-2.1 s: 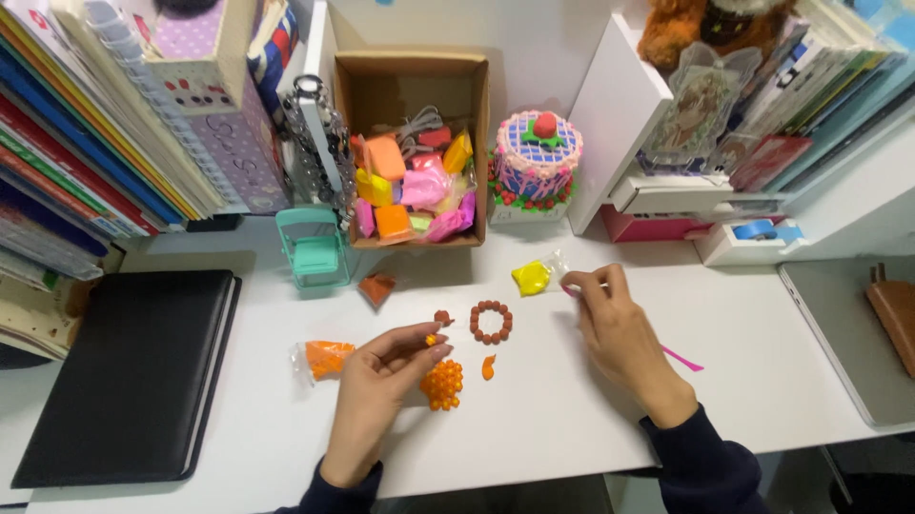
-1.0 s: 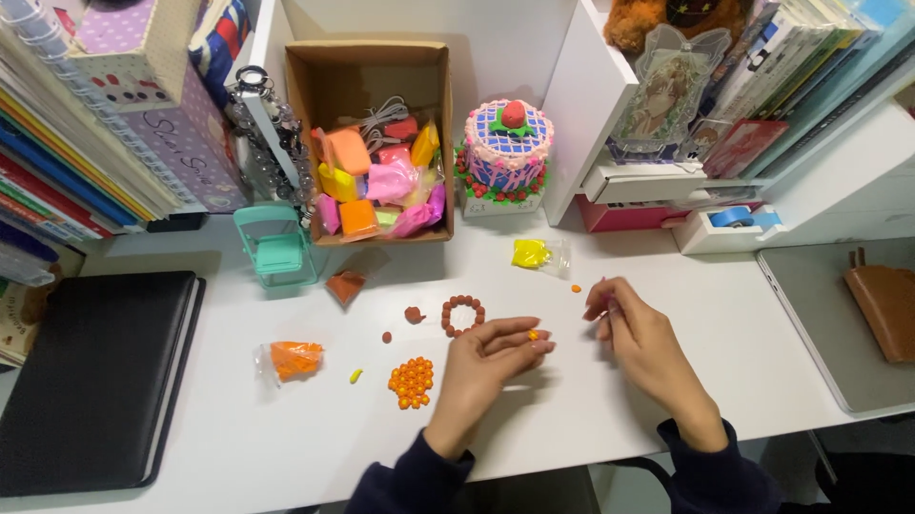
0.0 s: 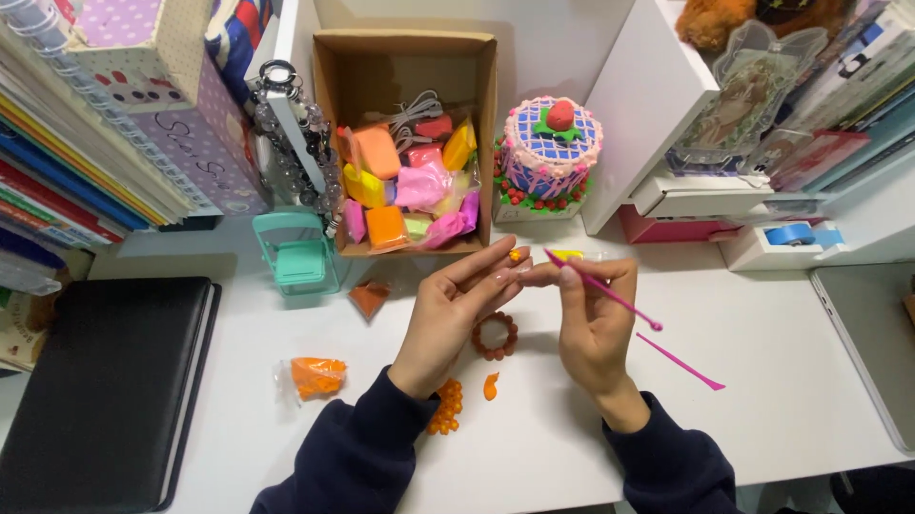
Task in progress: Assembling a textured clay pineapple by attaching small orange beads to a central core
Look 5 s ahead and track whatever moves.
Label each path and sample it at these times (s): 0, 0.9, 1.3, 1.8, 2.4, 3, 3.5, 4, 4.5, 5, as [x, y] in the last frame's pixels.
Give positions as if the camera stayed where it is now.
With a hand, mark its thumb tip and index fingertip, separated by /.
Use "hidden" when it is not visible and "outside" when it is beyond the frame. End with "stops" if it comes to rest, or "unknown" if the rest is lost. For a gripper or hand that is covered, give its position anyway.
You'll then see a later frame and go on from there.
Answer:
small orange clay flower bead: [516, 256] [536, 267] [536, 268] [536, 267] hidden hidden [525, 278] stops
pink sculpting tool with rounded end: [603, 290] [576, 325] [574, 326] [572, 326] [574, 328] [594, 318] [602, 314] [595, 315] stops
left hand: [509, 275]/[512, 238] [526, 294]/[528, 254] [526, 296]/[529, 256] [527, 296]/[528, 256] [527, 296]/[532, 264] [530, 295]/[535, 263] [538, 299]/[526, 263] stops
right hand: [562, 271]/[569, 264] [546, 295]/[550, 296] [542, 297]/[550, 291] [539, 296]/[549, 294] [540, 297]/[549, 294] [564, 288]/[573, 286] [568, 293]/[569, 292] [562, 295]/[563, 294] stops

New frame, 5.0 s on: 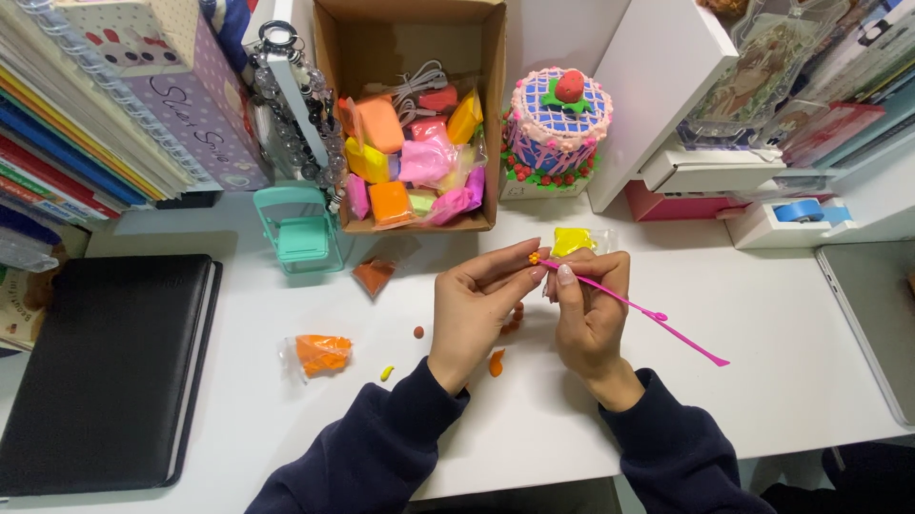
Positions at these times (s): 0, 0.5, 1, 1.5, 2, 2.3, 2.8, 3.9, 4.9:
small orange clay flower bead: [535, 258] [537, 258] [540, 257] [538, 266] [541, 269] [541, 270] [541, 271] [542, 294] [539, 293]
pink sculpting tool with rounded end: [603, 290] [602, 289] [616, 283] [621, 261] [618, 264] [617, 263] [616, 265] [606, 255] [598, 259]
left hand: [546, 274]/[536, 241] [533, 258]/[536, 238] [535, 255]/[539, 238] [549, 285]/[545, 251] [546, 291]/[545, 259] [547, 289]/[546, 258] [548, 288]/[547, 262] [556, 310]/[556, 281] [552, 308]/[554, 280]
right hand: [567, 270]/[570, 269] [569, 270]/[570, 268] [582, 257]/[574, 252] [597, 253]/[569, 269] [594, 255]/[566, 270] [593, 253]/[565, 270] [590, 255]/[562, 272] [586, 257]/[564, 272] [571, 258]/[550, 275]

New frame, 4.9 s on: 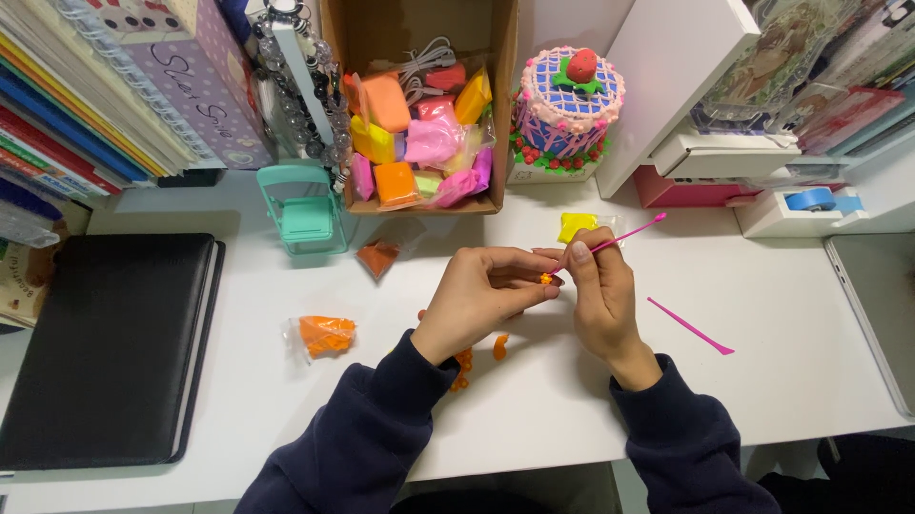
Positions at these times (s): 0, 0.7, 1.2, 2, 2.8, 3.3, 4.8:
small orange clay flower bead: [546, 278] [549, 258] stops
pink sculpting tool with rounded end: [608, 244] [624, 255] [618, 265] [623, 248] stops
left hand: [559, 293]/[561, 265] [555, 287]/[548, 235] [557, 272]/[557, 244] [555, 278]/[556, 253] [553, 276]/[557, 252] [557, 276]/[553, 242] [557, 275]/[559, 252]
right hand: [580, 243]/[558, 259] [591, 246]/[572, 257] [581, 254]/[566, 256] [599, 242]/[574, 259] stops

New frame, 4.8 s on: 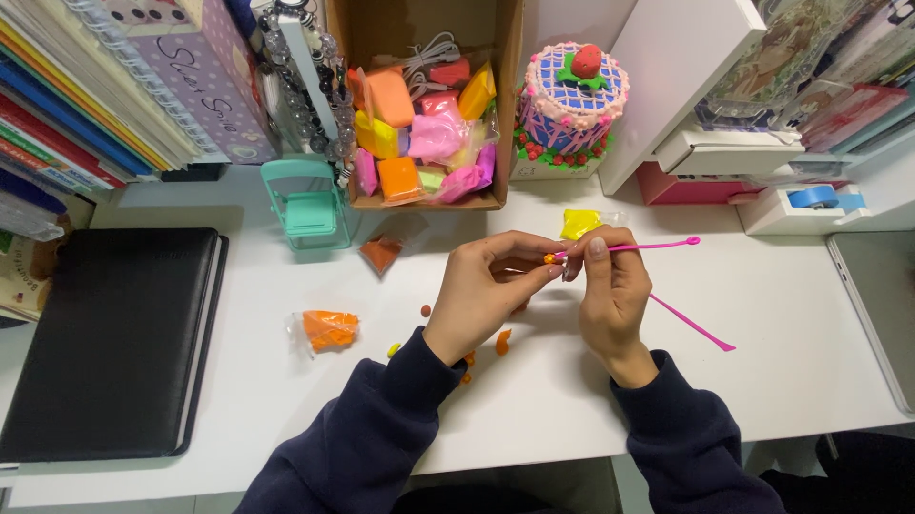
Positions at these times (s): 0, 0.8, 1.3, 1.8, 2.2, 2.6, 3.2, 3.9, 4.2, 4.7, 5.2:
small orange clay flower bead: [549, 258] [549, 260] [568, 271] [507, 368] [545, 365] [562, 358] [555, 361] [617, 313] [608, 313] [592, 317] [591, 315]
pink sculpting tool with rounded end: [626, 248] [624, 246] [650, 272] [573, 374] [616, 375] [636, 366] [630, 369] [688, 334] [676, 332] [656, 337] [651, 334]
cluster of orange clay beads: [467, 366] [467, 366] [467, 366] [467, 366] [467, 366] [456, 370] [469, 372] [579, 299] stops
left hand: [561, 271]/[562, 247] [562, 271]/[564, 246] [526, 269]/[516, 220] [453, 420]/[447, 365] [477, 403]/[459, 340] [461, 371]/[457, 334] [465, 366]/[464, 344] [579, 285]/[587, 268] [576, 287]/[589, 270] [578, 328]/[585, 284] [579, 321]/[579, 282]
right hand: [601, 239]/[576, 255] [598, 238]/[574, 254] [622, 256]/[592, 271] [545, 367]/[516, 363] [589, 362]/[557, 360] [607, 355]/[574, 354] [603, 358]/[570, 357] [661, 321]/[641, 313] [647, 323]/[630, 314] [619, 324]/[618, 321] [615, 327]/[614, 321]

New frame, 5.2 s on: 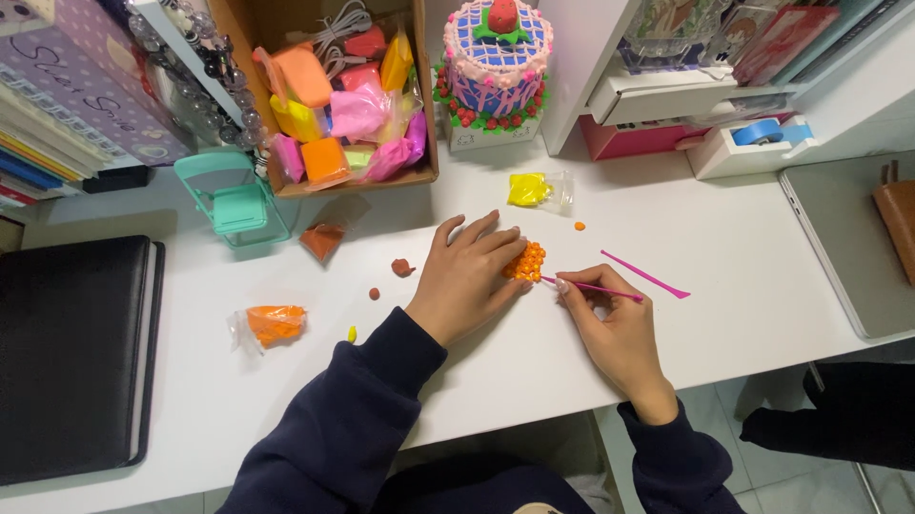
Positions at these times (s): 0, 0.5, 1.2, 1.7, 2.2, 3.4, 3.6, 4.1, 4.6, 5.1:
left hand: [527, 284]/[525, 245] [528, 287]/[528, 248] [533, 308]/[537, 281] [515, 294]/[517, 252] [520, 291]/[523, 266] [518, 292]/[521, 264] [518, 293]/[523, 259] [452, 326]/[452, 279] [420, 360]/[420, 312] [411, 347]/[406, 301]
right hand: [560, 285]/[559, 280] [561, 285]/[559, 281] [571, 281]/[569, 274] [619, 282]/[592, 265] [564, 308]/[558, 303] [569, 312]/[562, 304] [566, 310]/[559, 304] [562, 260]/[552, 239] [540, 248]/[537, 227] [527, 249]/[534, 232]

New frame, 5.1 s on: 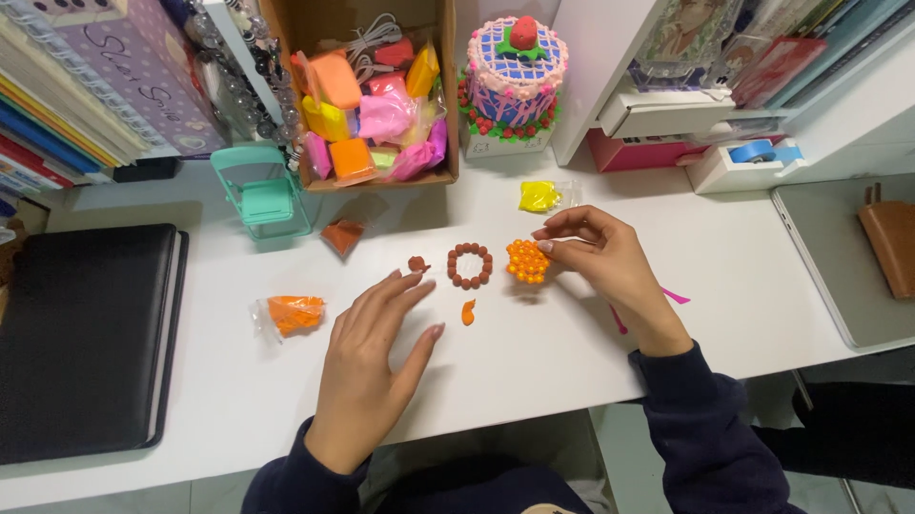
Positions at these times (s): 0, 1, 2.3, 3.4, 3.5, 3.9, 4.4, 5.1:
cluster of orange clay beads: [528, 261] [499, 231] [514, 224] [467, 263] stops
left hand: [435, 330]/[432, 287] [444, 254]/[435, 215] [454, 293]/[441, 227] [463, 297]/[437, 216] [463, 298]/[437, 218] [461, 294]/[439, 221] [462, 290]/[447, 241] [463, 288]/[451, 243]
right hand: [542, 246]/[548, 231] [506, 217]/[497, 192] [522, 217]/[513, 202] [474, 262]/[472, 241] [474, 262]/[472, 242] [473, 264]/[473, 244] [483, 232]/[480, 239] [482, 281]/[478, 235]

